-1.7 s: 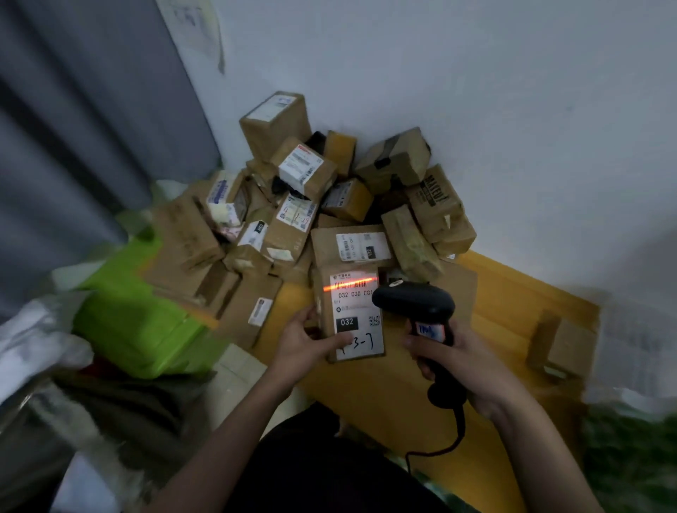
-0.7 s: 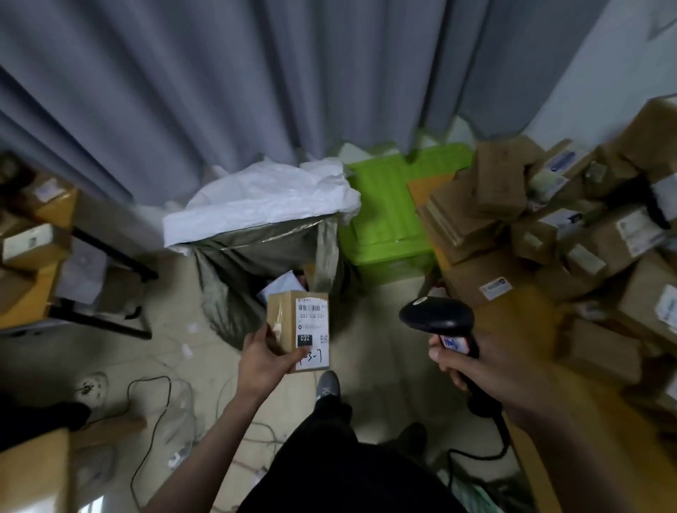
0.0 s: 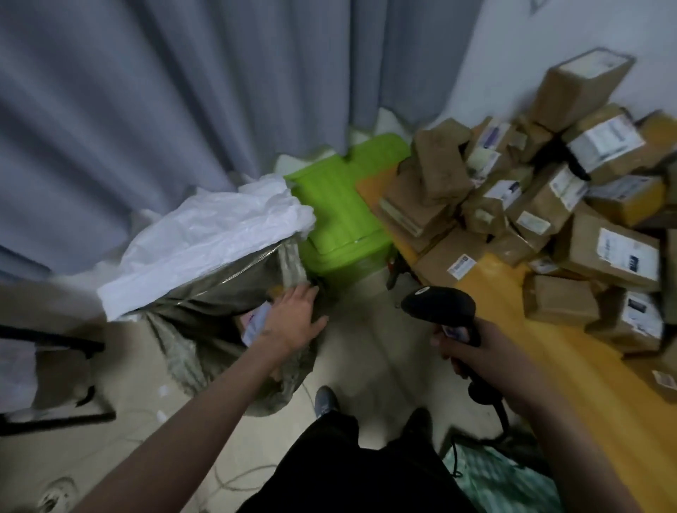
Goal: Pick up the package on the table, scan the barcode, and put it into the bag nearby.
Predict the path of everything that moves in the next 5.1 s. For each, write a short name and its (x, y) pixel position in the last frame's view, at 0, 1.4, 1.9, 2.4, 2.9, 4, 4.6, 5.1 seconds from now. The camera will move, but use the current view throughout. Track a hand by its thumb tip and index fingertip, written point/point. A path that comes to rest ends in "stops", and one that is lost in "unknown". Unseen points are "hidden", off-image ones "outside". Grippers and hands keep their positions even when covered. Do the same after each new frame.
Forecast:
black barcode scanner: (449, 319) outside outside outside outside outside outside (434, 318)
flat cardboard box labeled 122: (613, 252) (610, 253) (600, 260) (598, 281) (673, 309) outside (530, 273) (331, 326)
left hand: (327, 314)/(315, 285) (624, 262)/(624, 237) (605, 274)/(622, 214) (645, 294)/(592, 254) outside outside (546, 321)/(537, 307) (337, 366)/(326, 361)
right hand: (435, 338)/(436, 337) outside outside outside outside outside outside (433, 345)/(424, 335)

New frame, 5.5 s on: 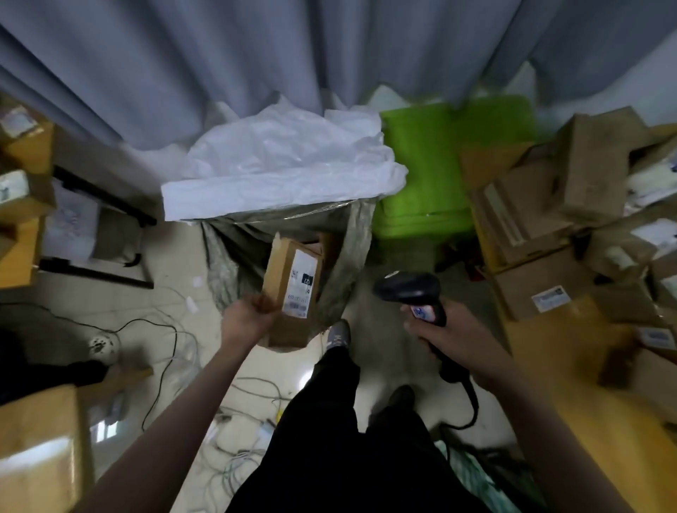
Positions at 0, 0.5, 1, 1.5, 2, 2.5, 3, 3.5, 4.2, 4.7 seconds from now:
black barcode scanner: (417, 300) (463, 286) (624, 342) outside outside outside outside outside outside outside
flat cardboard box labeled 122: (291, 291) (319, 275) hidden hidden hidden hidden hidden hidden hidden hidden
cardboard box marked 4-1-6: (592, 167) (592, 167) (592, 167) (592, 167) (602, 160) (598, 169) outside outside outside outside
left hand: (281, 311)/(268, 309) (334, 255)/(331, 244) (479, 278)/(473, 253) (644, 285)/(635, 249) (642, 211)/(598, 153) outside/(582, 166) outside outside outside outside
right hand: (407, 323)/(411, 326) (448, 306)/(447, 298) (593, 355)/(592, 349) outside outside outside outside outside outside outside

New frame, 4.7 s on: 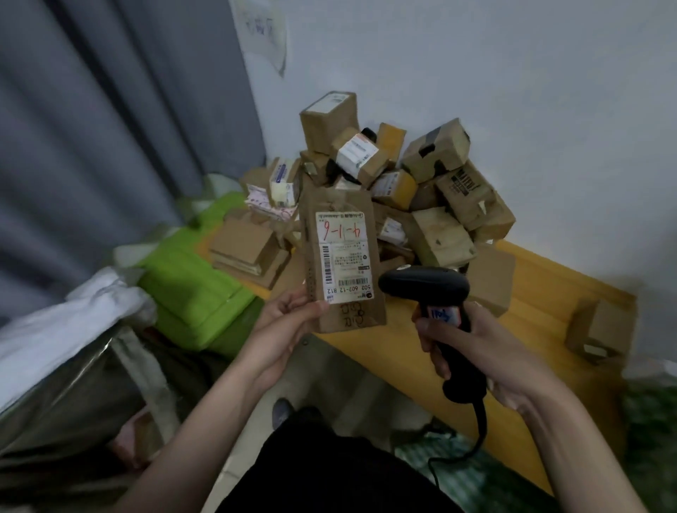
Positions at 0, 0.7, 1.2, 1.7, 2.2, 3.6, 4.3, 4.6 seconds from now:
black barcode scanner: (435, 299) (183, 331) (167, 344) (166, 346) (272, 300) (625, 324) (608, 349) (611, 345)
cardboard box marked 4-1-6: (343, 259) (114, 423) (93, 437) (109, 446) hidden hidden hidden hidden
small cardboard box marked 4-3-16: (600, 331) (600, 331) (600, 331) (600, 331) (600, 331) (600, 331) (546, 335) (539, 333)
left hand: (326, 308)/(324, 290) (99, 468)/(84, 458) (86, 460)/(66, 464) (102, 414)/(104, 412) (198, 323)/(193, 301) (552, 315)/(551, 303) (574, 335)/(541, 327) (554, 322)/(527, 319)
right hand: (415, 320)/(419, 328) (176, 358)/(186, 364) (159, 367)/(168, 370) (156, 368)/(168, 369) (260, 321)/(268, 323) (603, 328)/(611, 326) (574, 351)/(588, 340) (573, 344)/(591, 337)

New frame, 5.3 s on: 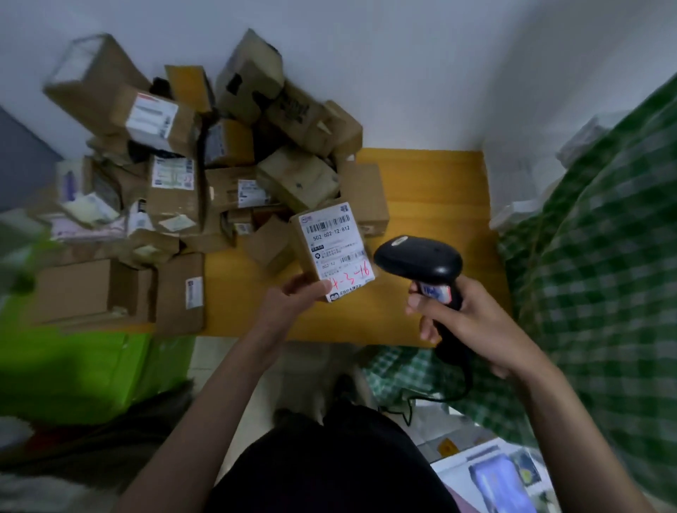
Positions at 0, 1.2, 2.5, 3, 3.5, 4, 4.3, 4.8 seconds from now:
black barcode scanner: (427, 274) outside (108, 310) (182, 190) (186, 169) (180, 220) (175, 269) (113, 311)
small cardboard box marked 4-3-16: (332, 251) outside hidden hidden hidden hidden hidden hidden
long cardboard box marked 4-1-19: (172, 193) (172, 193) (172, 193) (172, 193) (176, 191) (173, 235) (169, 273) (106, 313)
left hand: (333, 283)/(331, 278) outside (46, 386)/(35, 364) (140, 220)/(138, 212) (145, 187)/(146, 198) (148, 250)/(158, 261) (137, 310)/(150, 307) (82, 411)/(67, 383)
right hand: (409, 299)/(411, 297) outside (107, 342)/(115, 332) (173, 212)/(178, 201) (170, 188)/(179, 181) (171, 248)/(174, 230) (172, 304)/(169, 286) (159, 327)/(125, 330)

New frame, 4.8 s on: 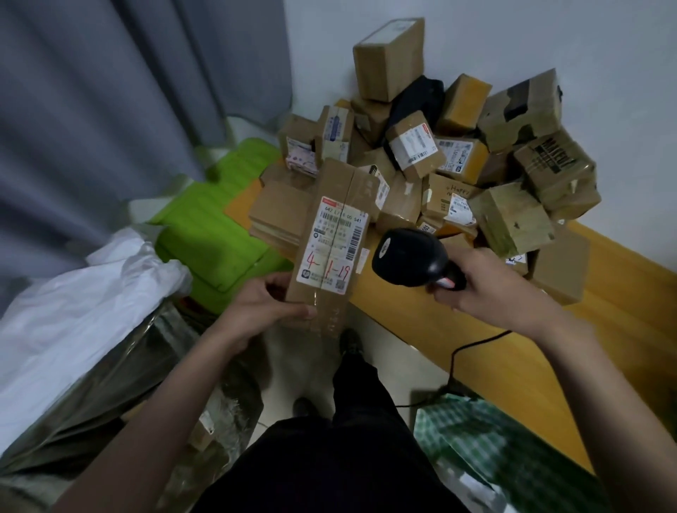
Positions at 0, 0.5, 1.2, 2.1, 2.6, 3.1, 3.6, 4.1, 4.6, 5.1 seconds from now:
black barcode scanner: (416, 261) (362, 269) (225, 331) (224, 352) (216, 337) (299, 265) (394, 195) (391, 191) (412, 168) (329, 211)
long cardboard box marked 4-1-19: (333, 245) (291, 258) (205, 381) (191, 384) (176, 369) hidden hidden hidden hidden hidden
taped cardboard box labeled 15H: (378, 182) (378, 182) (378, 182) (378, 182) (378, 182) (378, 182) (378, 182) (367, 184) (354, 196) (274, 229)
left hand: (311, 315)/(306, 286) (269, 335)/(261, 307) (195, 464)/(186, 437) (162, 379)/(162, 387) (151, 389)/(153, 392) (235, 304)/(227, 295) (341, 208)/(336, 211) (371, 186)/(357, 191) (342, 187)/(333, 209) (247, 252)/(246, 256)
right hand: (434, 294)/(432, 284) (389, 295)/(385, 287) (251, 346)/(254, 338) (242, 364)/(230, 365) (230, 356)/(229, 356) (305, 288)/(304, 282) (385, 215)/(385, 207) (381, 206)/(383, 200) (403, 190)/(402, 181) (337, 233)/(338, 226)

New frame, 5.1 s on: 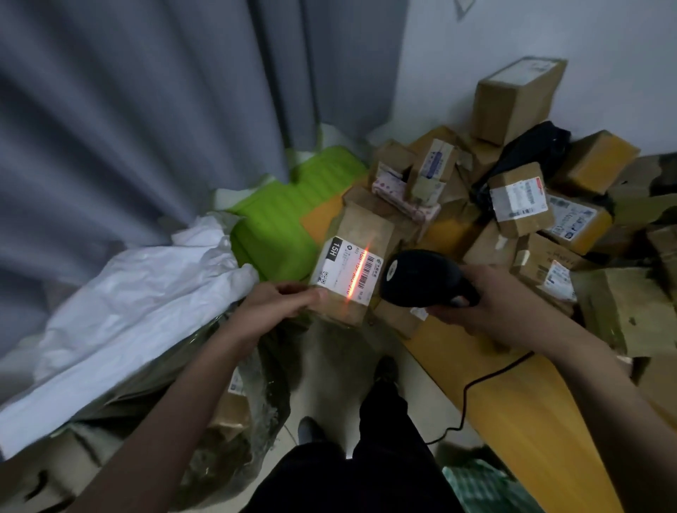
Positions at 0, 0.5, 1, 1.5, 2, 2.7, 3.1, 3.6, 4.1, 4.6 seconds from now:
black barcode scanner: (427, 281) (345, 317) (277, 360) (254, 384) (252, 374) (269, 349) (287, 359) (344, 323) (422, 252) (415, 235)
taped cardboard box labeled 15H: (352, 264) (286, 302) (237, 371) (199, 416) (209, 397) (254, 443) (252, 447) hidden hidden hidden
gray-green woven sack: (190, 413) (190, 413) (190, 413) (190, 413) (190, 413) (217, 426) (225, 409) (195, 423) stops
left hand: (326, 294)/(323, 295) (252, 349)/(251, 348) (198, 427)/(201, 426) (175, 442)/(179, 454) (184, 410)/(187, 425) (222, 424)/(221, 450) (226, 439)/(226, 457) (272, 337)/(263, 333) (351, 244)/(333, 236) (363, 238)/(345, 233)
right hand: (431, 308)/(434, 301) (351, 339)/(364, 338) (287, 387)/(303, 377) (260, 408)/(262, 402) (251, 393)/(252, 392) (274, 375)/(262, 370) (289, 379)/(304, 377) (347, 340)/(354, 350) (411, 271)/(413, 269) (401, 251)/(402, 244)

